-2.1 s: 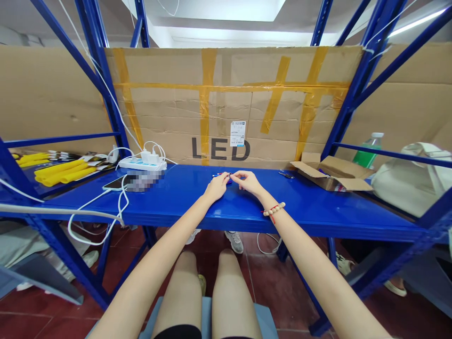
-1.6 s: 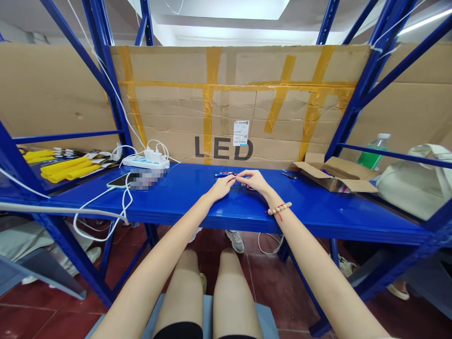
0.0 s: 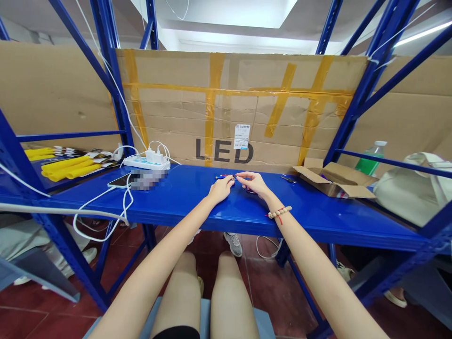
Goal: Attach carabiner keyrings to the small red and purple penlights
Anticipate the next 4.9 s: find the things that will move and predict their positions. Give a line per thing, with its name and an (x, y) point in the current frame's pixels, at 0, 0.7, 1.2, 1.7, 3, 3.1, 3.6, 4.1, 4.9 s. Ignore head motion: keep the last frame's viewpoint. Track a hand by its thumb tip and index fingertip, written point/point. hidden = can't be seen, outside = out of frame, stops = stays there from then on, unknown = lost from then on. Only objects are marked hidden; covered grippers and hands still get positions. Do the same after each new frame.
right hand: (237, 179)/(235, 176) (235, 181)/(235, 180) (238, 176)/(237, 178) (238, 180)/(239, 185) (240, 177)/(241, 180) (240, 175)/(241, 178) (239, 177)/(242, 181) (241, 182)/(242, 191) (241, 172)/(243, 183)

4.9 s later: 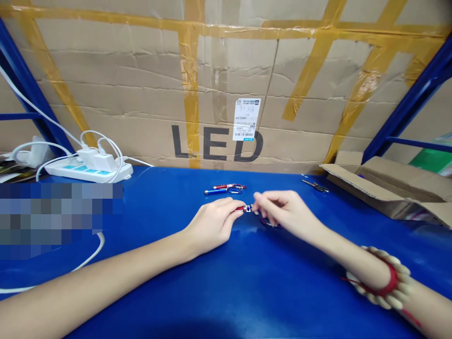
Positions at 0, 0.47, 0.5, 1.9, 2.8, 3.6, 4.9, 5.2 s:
red penlight: (242, 209) (243, 214) (243, 214) (240, 211) (230, 204) (229, 202) (234, 208) (235, 208)
red carabiner: hidden hidden hidden hidden (267, 213) (247, 208) (245, 210) (251, 195)
left hand: (240, 210)/(247, 210) (243, 213)/(249, 214) (244, 215)/(250, 215) (242, 214)/(248, 213) (241, 205)/(243, 196) (245, 198)/(238, 214) (245, 209)/(236, 217) (246, 206)/(243, 213)
right hand: (253, 196)/(255, 213) (254, 216)/(251, 215) (255, 216)/(252, 217) (247, 208)/(250, 218) (266, 210)/(266, 206) (252, 210)/(251, 209) (248, 220)/(244, 226) (258, 203)/(247, 200)

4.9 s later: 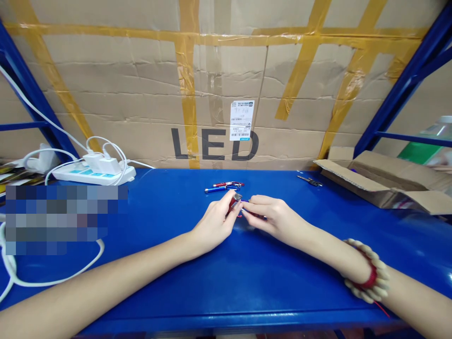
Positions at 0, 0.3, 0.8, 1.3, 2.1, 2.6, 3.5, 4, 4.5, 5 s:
red penlight: (232, 202) (233, 202) (240, 202) (239, 199) (229, 187) (221, 191) stops
purple penlight: (244, 203) (244, 203) (244, 203) (244, 203) (244, 203) (244, 203) (231, 197) (235, 201) (236, 205) (234, 195)
red carabiner: (242, 204) (247, 191) (245, 194) (246, 194) (250, 188) (238, 191) stops
left hand: (242, 203)/(235, 211) (243, 200)/(240, 206) (243, 203)/(247, 216) (242, 201)/(244, 214) (224, 192)/(229, 187) (213, 191)/(217, 183) (233, 200)/(233, 197) (240, 208)/(243, 200) (241, 210)/(243, 204) (236, 203)/(236, 197)
right hand: (245, 213)/(242, 219) (253, 197)/(244, 195) (255, 198)/(241, 194) (253, 199)/(240, 194) (252, 187)/(248, 189) (249, 198)/(242, 190) (250, 210)/(252, 210) (251, 197)/(244, 195) (247, 207)/(243, 206) (248, 207)/(246, 195)

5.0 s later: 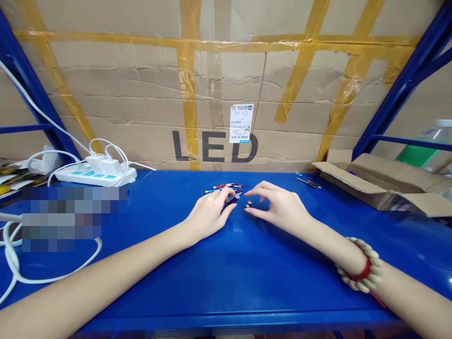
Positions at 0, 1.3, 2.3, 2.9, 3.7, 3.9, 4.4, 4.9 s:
purple penlight: (232, 196) (236, 204) (234, 201) (235, 201) (211, 180) (196, 176) (220, 188) (238, 232)
left hand: (235, 204)/(236, 199) (240, 211)/(241, 205) (237, 209)/(238, 202) (238, 209)/(238, 203) (215, 183)/(215, 178) (200, 174)/(202, 173) (226, 188)/(226, 193) (245, 233)/(240, 234)
right hand: (247, 208)/(245, 197) (250, 197)/(245, 197) (248, 201)/(245, 199) (250, 202)/(247, 203) (265, 182)/(258, 177) (269, 179)/(262, 174) (253, 204)/(249, 201) (255, 208)/(250, 205)

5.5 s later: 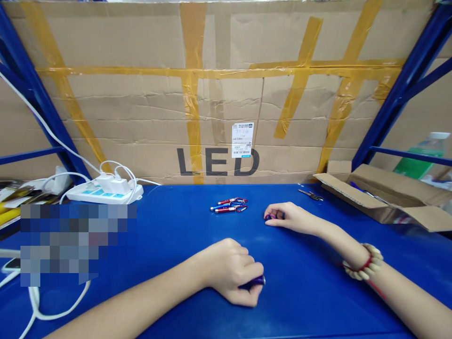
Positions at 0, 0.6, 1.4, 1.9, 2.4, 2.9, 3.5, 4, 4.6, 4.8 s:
purple penlight: (254, 282) (247, 262) (245, 225) (245, 226) (246, 227) (245, 227) (248, 238) (248, 235) (245, 225) (246, 228)
silver penlight end cap: hidden (245, 202) (253, 223) (253, 225) (254, 227) (253, 227) (255, 239) (252, 231) (249, 224) (252, 228)
left hand: (257, 282)/(247, 282) (253, 262)/(246, 266) (245, 229)/(251, 228) (246, 229)/(250, 226) (246, 229)/(251, 226) (247, 230)/(252, 226) (250, 240)/(255, 241) (247, 236)/(253, 235) (244, 227)/(251, 223) (246, 229)/(252, 226)
right hand: (264, 223)/(265, 221) (244, 201)/(245, 203) (256, 220)/(255, 222) (255, 222)/(254, 225) (254, 225)/(254, 227) (254, 225)/(255, 228) (253, 240)/(257, 242) (249, 237)/(258, 252) (255, 230)/(254, 222) (258, 230)/(255, 227)

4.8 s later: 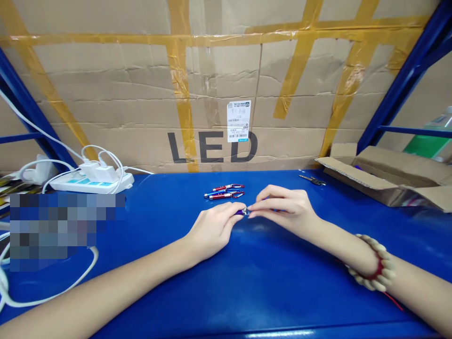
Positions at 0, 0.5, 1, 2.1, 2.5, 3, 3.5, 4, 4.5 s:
purple penlight: (240, 213) (241, 212) (238, 213) (240, 222) (239, 216) (229, 203) (227, 204) (227, 207) (230, 210)
purple carabiner: (264, 200) (264, 200) (264, 200) (264, 200) (264, 200) (266, 200) (242, 217) (243, 211) (241, 214)
silver penlight end cap: (246, 212) (246, 212) (244, 212) (246, 221) (246, 215) (235, 200) (232, 199) (231, 200) (235, 206)
left hand: (240, 214)/(247, 211) (240, 215)/(247, 212) (240, 216)/(244, 216) (240, 222)/(241, 226) (241, 219)/(248, 216) (234, 204)/(237, 202) (237, 204)/(232, 211) (234, 208)/(230, 212) (237, 213)/(235, 217)
right hand: (253, 213)/(250, 210) (253, 211)/(248, 211) (250, 211)/(246, 211) (245, 219)/(255, 235) (243, 214)/(251, 231) (266, 202)/(266, 202) (244, 219)/(241, 220) (243, 216)/(235, 207) (243, 224)/(240, 223)

